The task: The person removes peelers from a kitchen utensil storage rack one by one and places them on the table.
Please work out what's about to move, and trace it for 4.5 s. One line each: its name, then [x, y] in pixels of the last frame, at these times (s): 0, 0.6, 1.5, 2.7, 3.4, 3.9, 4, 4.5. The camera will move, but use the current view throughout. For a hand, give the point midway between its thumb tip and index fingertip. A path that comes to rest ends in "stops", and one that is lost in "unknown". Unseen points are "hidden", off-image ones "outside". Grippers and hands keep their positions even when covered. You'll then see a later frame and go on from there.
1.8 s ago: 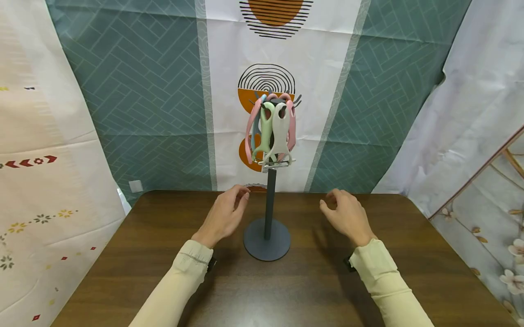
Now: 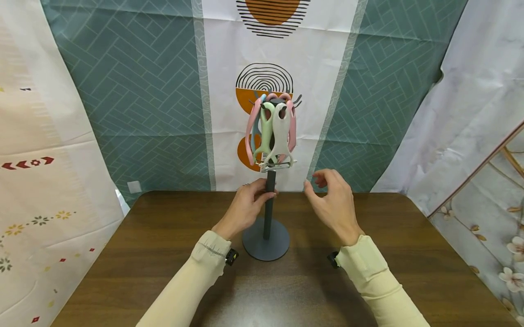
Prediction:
white peeler: [282, 136] [282, 136] [282, 136] [282, 136] [282, 136] [282, 136] [282, 136] [293, 135]
right hand: [307, 181] [304, 177] [303, 171] [296, 165] [295, 161] [288, 155] [287, 155] [283, 154]

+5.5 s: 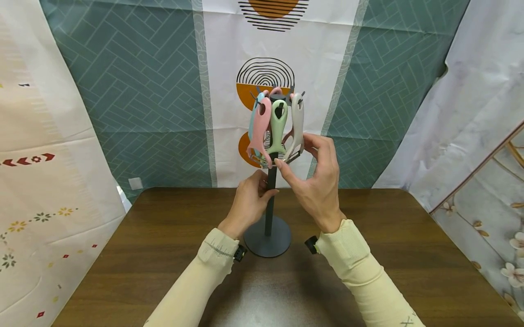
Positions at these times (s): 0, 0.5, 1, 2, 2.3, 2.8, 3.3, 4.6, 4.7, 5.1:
white peeler: [297, 130] [302, 129] [305, 131] [311, 138] [313, 143] [318, 148] [319, 154] [321, 160] stops
right hand: [287, 148] [291, 147] [295, 149] [301, 154] [302, 159] [308, 163] [311, 167] [312, 171] stops

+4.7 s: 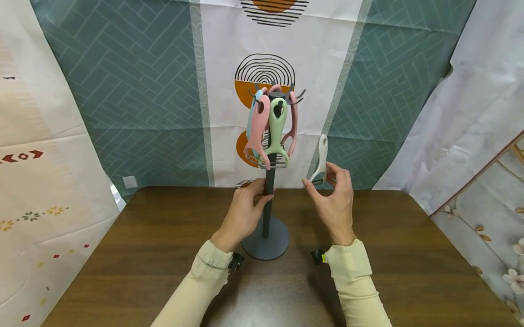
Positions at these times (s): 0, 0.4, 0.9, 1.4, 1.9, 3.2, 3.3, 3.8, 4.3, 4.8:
white peeler: [322, 161] [323, 163] [324, 166] [325, 167] [325, 169] [323, 176] [322, 177] [321, 180] [320, 183] [319, 186]
right hand: [312, 173] [314, 174] [316, 176] [317, 178] [317, 180] [315, 186] [315, 187] [314, 190] [314, 193] [313, 195]

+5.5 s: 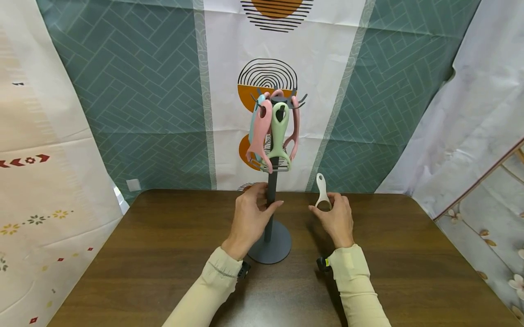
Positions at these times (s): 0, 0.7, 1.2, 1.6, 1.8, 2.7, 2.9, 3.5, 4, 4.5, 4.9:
white peeler: [323, 193] [321, 199] [321, 202] [320, 205] [320, 206] [321, 211] [321, 211] [320, 212] stops
right hand: [317, 201] [317, 208] [318, 211] [317, 214] [316, 216] [317, 218] [317, 218] [317, 219] [317, 220] [317, 217] [319, 207]

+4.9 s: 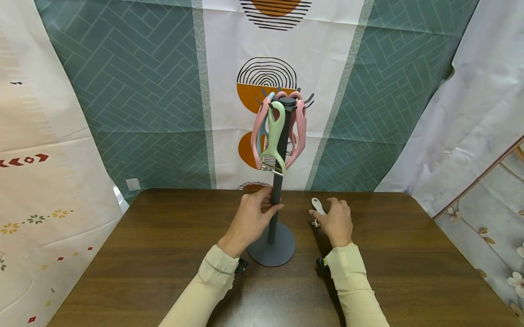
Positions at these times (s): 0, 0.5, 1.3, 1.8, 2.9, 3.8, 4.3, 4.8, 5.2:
right hand: [318, 206] [316, 193] [314, 182] [314, 178] [311, 170] [308, 165] [303, 162] [297, 160] [296, 159]

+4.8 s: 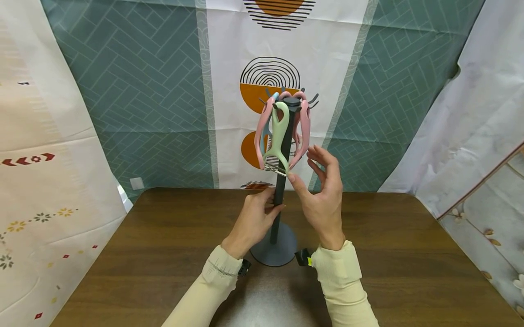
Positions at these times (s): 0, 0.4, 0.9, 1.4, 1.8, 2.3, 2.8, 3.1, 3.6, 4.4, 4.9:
pink peeler: [305, 134] [305, 134] [305, 134] [304, 134] [304, 133] [305, 134] [308, 135] [309, 135] [309, 133] [314, 130] [318, 129]
right hand: [300, 160] [299, 159] [298, 157] [298, 155] [299, 155] [300, 155] [302, 157] [302, 157] [302, 155] [305, 153] [308, 152]

